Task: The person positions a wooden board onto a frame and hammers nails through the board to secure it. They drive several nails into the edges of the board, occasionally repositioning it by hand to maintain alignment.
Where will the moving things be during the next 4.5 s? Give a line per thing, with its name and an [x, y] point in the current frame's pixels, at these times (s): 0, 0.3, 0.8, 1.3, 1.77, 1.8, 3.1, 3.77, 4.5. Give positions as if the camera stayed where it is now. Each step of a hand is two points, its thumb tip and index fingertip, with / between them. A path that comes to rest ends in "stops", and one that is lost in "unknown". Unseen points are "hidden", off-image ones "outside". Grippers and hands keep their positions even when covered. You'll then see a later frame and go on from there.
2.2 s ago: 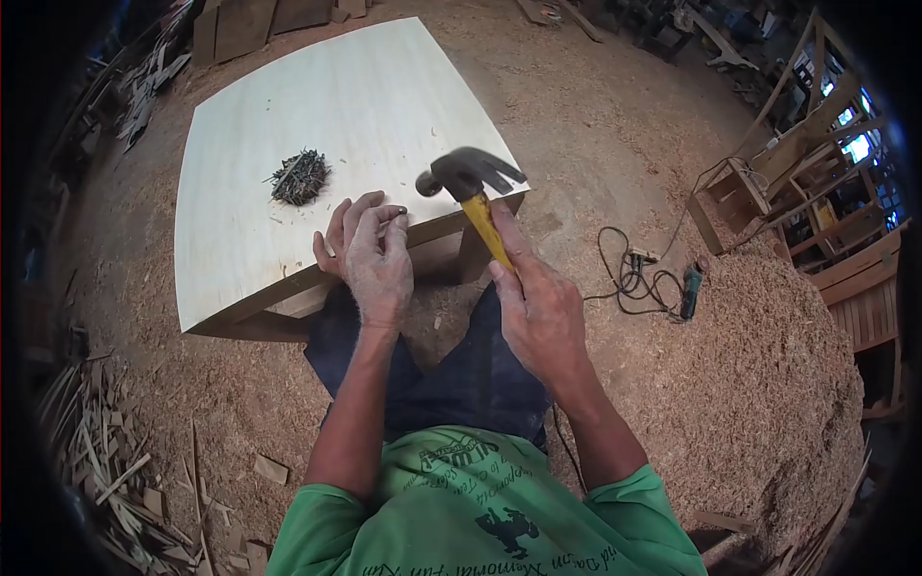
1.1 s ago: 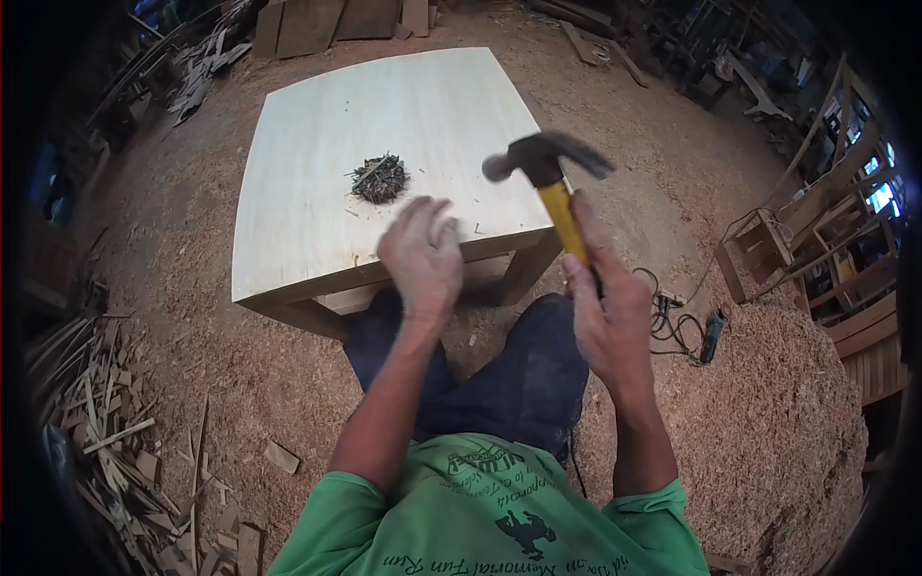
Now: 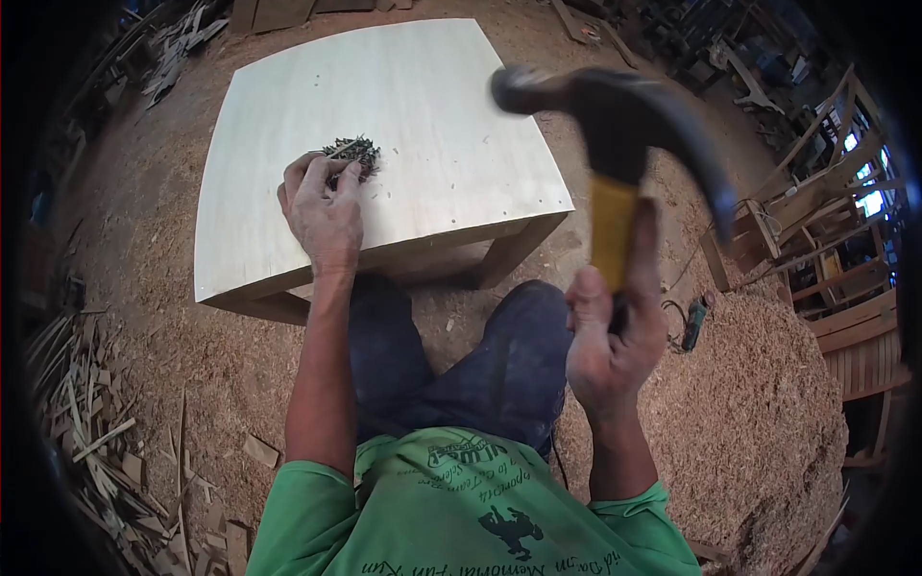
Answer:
claw hammer with yellow and black handle: [615, 202] [505, 220] [521, 208] [497, 238] [453, 219] [443, 220] [463, 203] [419, 237] [362, 204]
left hand: [354, 168]/[345, 169] [322, 159]/[319, 163] [294, 192]/[293, 182] [349, 234]/[352, 223] [377, 238]/[372, 233] [378, 238]/[373, 233] [280, 174]/[282, 173] [305, 254]/[306, 247] [302, 256]/[298, 232]
right hand: [574, 279]/[612, 208] [522, 287]/[530, 219] [527, 280]/[543, 214] [509, 295]/[516, 232] [470, 295]/[474, 221] [464, 294]/[464, 220] [476, 296]/[501, 212] [452, 303]/[434, 241] [391, 298]/[398, 186]

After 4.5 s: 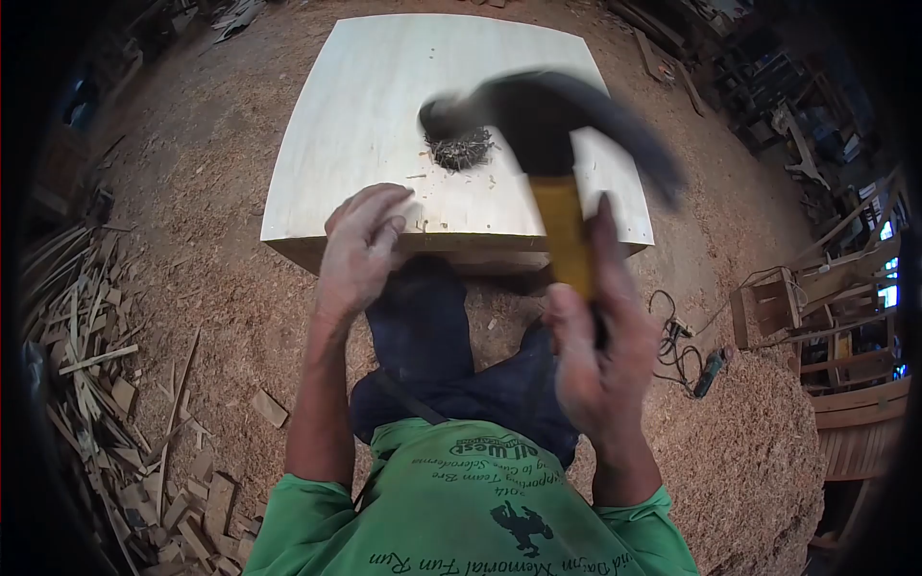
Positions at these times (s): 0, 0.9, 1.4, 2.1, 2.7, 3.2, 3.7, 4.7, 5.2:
claw hammer with yellow and black handle: [556, 194] [457, 225] [470, 246] [450, 256] [492, 220] [448, 232] [342, 233] stops
clump of dark nails: [460, 145] [373, 122] [373, 116] [373, 121] [359, 127] stops
left hand: [407, 222]/[406, 197] [388, 133]/[373, 98] [381, 130]/[373, 120] [376, 128]/[368, 126] [274, 103]/[276, 111] [302, 223]/[306, 219] [315, 235]/[315, 225] [319, 111]/[314, 121] [302, 108]/[301, 110]
right hand: [550, 288]/[607, 193] [471, 305]/[490, 221] [466, 305]/[481, 244] [453, 322]/[471, 261] [504, 294]/[525, 218] [460, 294]/[474, 224] [395, 295]/[364, 235] [381, 301]/[351, 244] [378, 297]/[350, 242]

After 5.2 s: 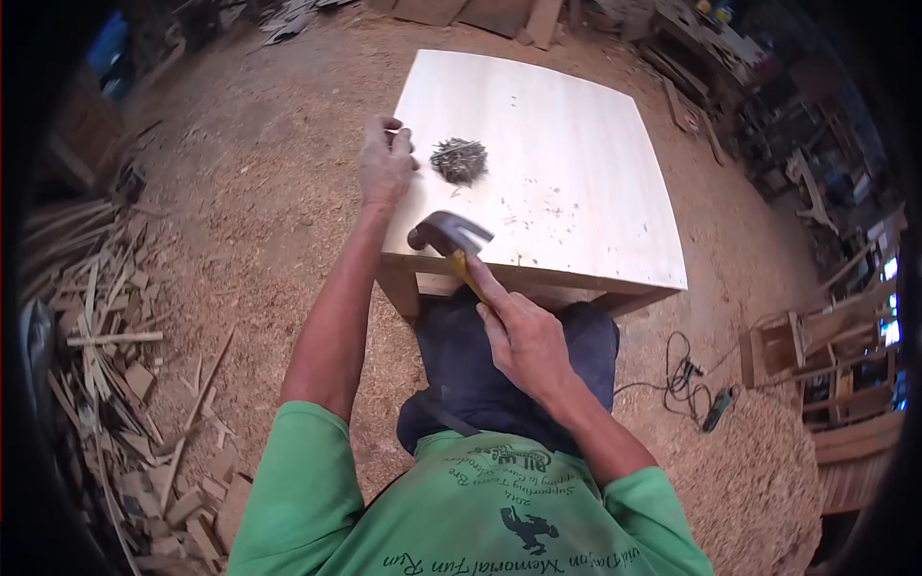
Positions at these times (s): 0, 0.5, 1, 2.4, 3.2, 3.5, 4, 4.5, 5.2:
claw hammer with yellow and black handle: [461, 261] [626, 254] [544, 277] [676, 231] [587, 331] [672, 373] [608, 436] stops
left hand: [409, 132]/[404, 134] [380, 163]/[385, 152] [452, 248]/[455, 237] [456, 269]/[432, 223] [417, 259]/[410, 225] [396, 247]/[369, 231] [362, 217]/[338, 223] [351, 212]/[340, 214] [372, 216]/[357, 226]
right hand: [488, 316]/[476, 266] [609, 308]/[647, 255] [548, 330]/[564, 275] [614, 292]/[651, 234] [574, 355]/[598, 306] [658, 390]/[678, 373] [594, 448]/[598, 445] [666, 362]/[669, 356] [679, 272]/[674, 259]

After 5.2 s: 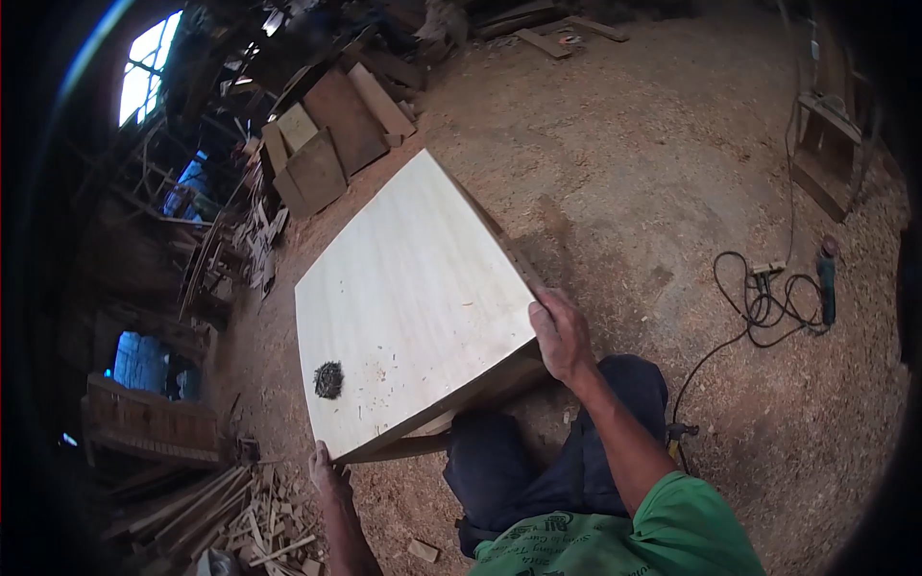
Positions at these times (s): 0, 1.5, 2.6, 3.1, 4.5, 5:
wooden table frame with pale plywood top: [403, 310] [378, 349] [376, 355] [402, 376] [383, 329] [378, 360]
left hand: [317, 442]/[324, 445] [282, 437]/[293, 424] [319, 445]/[327, 444] [337, 479]/[350, 464] [308, 392]/[327, 386] [295, 404]/[317, 399]
right hand: [535, 307]/[532, 288] [423, 471]/[453, 425] [426, 201]/[436, 200] [484, 237]/[495, 223] [498, 226]/[506, 224] [480, 321]/[488, 319]

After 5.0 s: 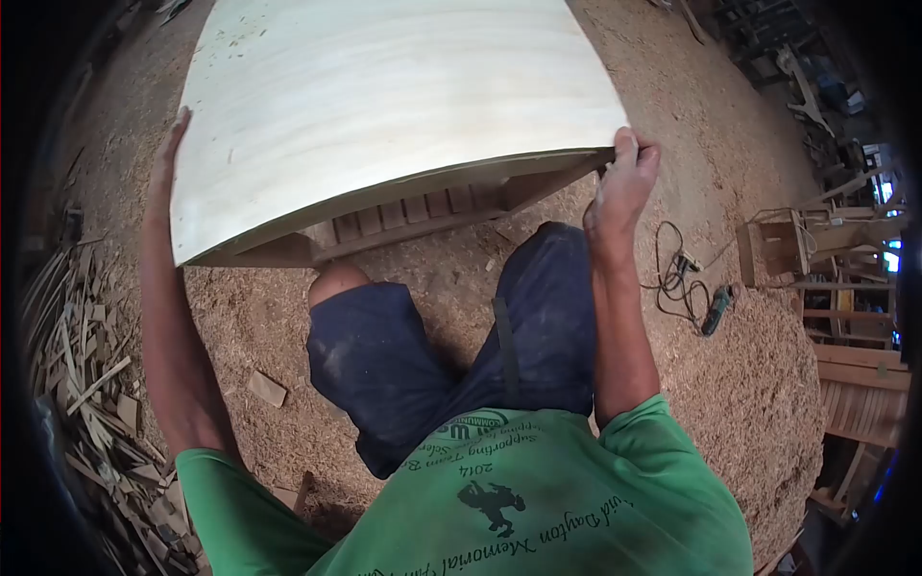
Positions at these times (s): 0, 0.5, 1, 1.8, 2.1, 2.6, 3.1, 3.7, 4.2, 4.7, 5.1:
claw hammer with yellow and black handle: hidden hidden hidden [561, 354] [562, 348] [599, 353] [692, 251] [662, 151] [660, 154] [668, 168] [624, 223]
wooden table frame with pale plywood top: [396, 79] [389, 55] [400, 50] stops
clump of dark nails: [199, 93] [199, 93] outside [443, 5] [433, 11] stops
small steel nail: hidden hidden hidden hidden outside outside [618, 117] [623, 129] stops
left hand: [194, 107]/[219, 117] [190, 110]/[165, 125] outside [468, 22]/outside outside outside [613, 117]/[607, 113] [618, 137]/[611, 127] [617, 133]/[606, 127] [569, 160]/[569, 100] [557, 158]/[570, 104]
right hand: [625, 131]/[622, 133] [620, 139]/[614, 139] [628, 191]/[625, 175] [546, 371]/[549, 370] [548, 364]/[560, 363] [595, 364]/[596, 367] [701, 288]/[701, 279] [699, 224]/[731, 169] [697, 224]/[718, 173] [673, 197]/[674, 188] [654, 230]/[660, 220]

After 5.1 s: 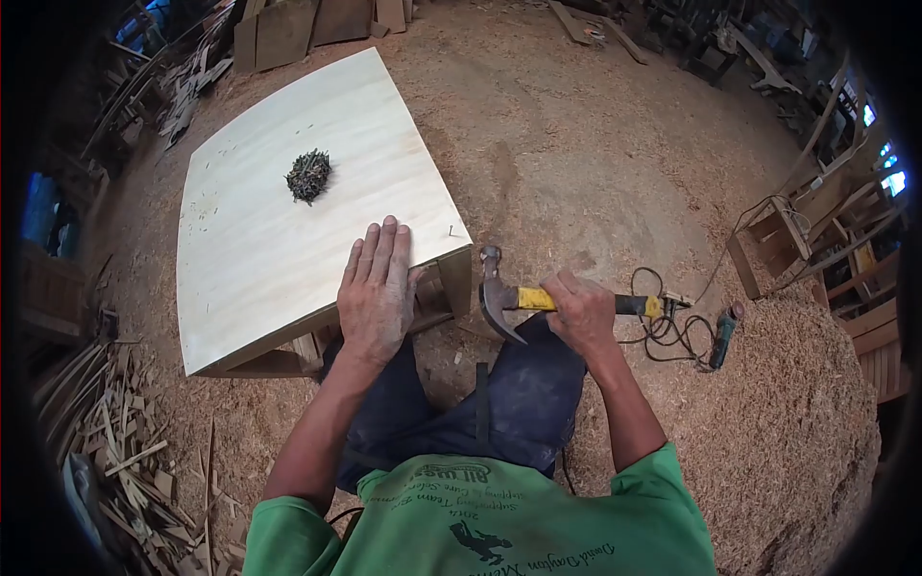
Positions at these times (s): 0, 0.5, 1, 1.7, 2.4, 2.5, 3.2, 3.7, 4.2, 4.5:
claw hammer with yellow and black handle: [536, 298] [518, 302] [501, 306] [502, 315] [569, 231] [681, 185] [501, 236] [516, 253] [481, 249] [479, 254]
left hand: [413, 271]/[401, 225] [412, 272]/[405, 226] [412, 269]/[406, 227] [412, 267]/[410, 228] [414, 268]/[406, 229] [415, 269]/[407, 228] [417, 260]/[406, 223] [417, 270]/[406, 232] [415, 271]/[408, 233] [321, 197]/[318, 185]
right hand: [550, 300]/[549, 289] [506, 291]/[525, 285] [494, 289]/[513, 288] [494, 301]/[510, 293] [556, 263]/[565, 210] [624, 223]/[658, 152] [509, 272]/[509, 233] [514, 283]/[528, 224] [491, 282]/[488, 236] [485, 292]/[483, 258]

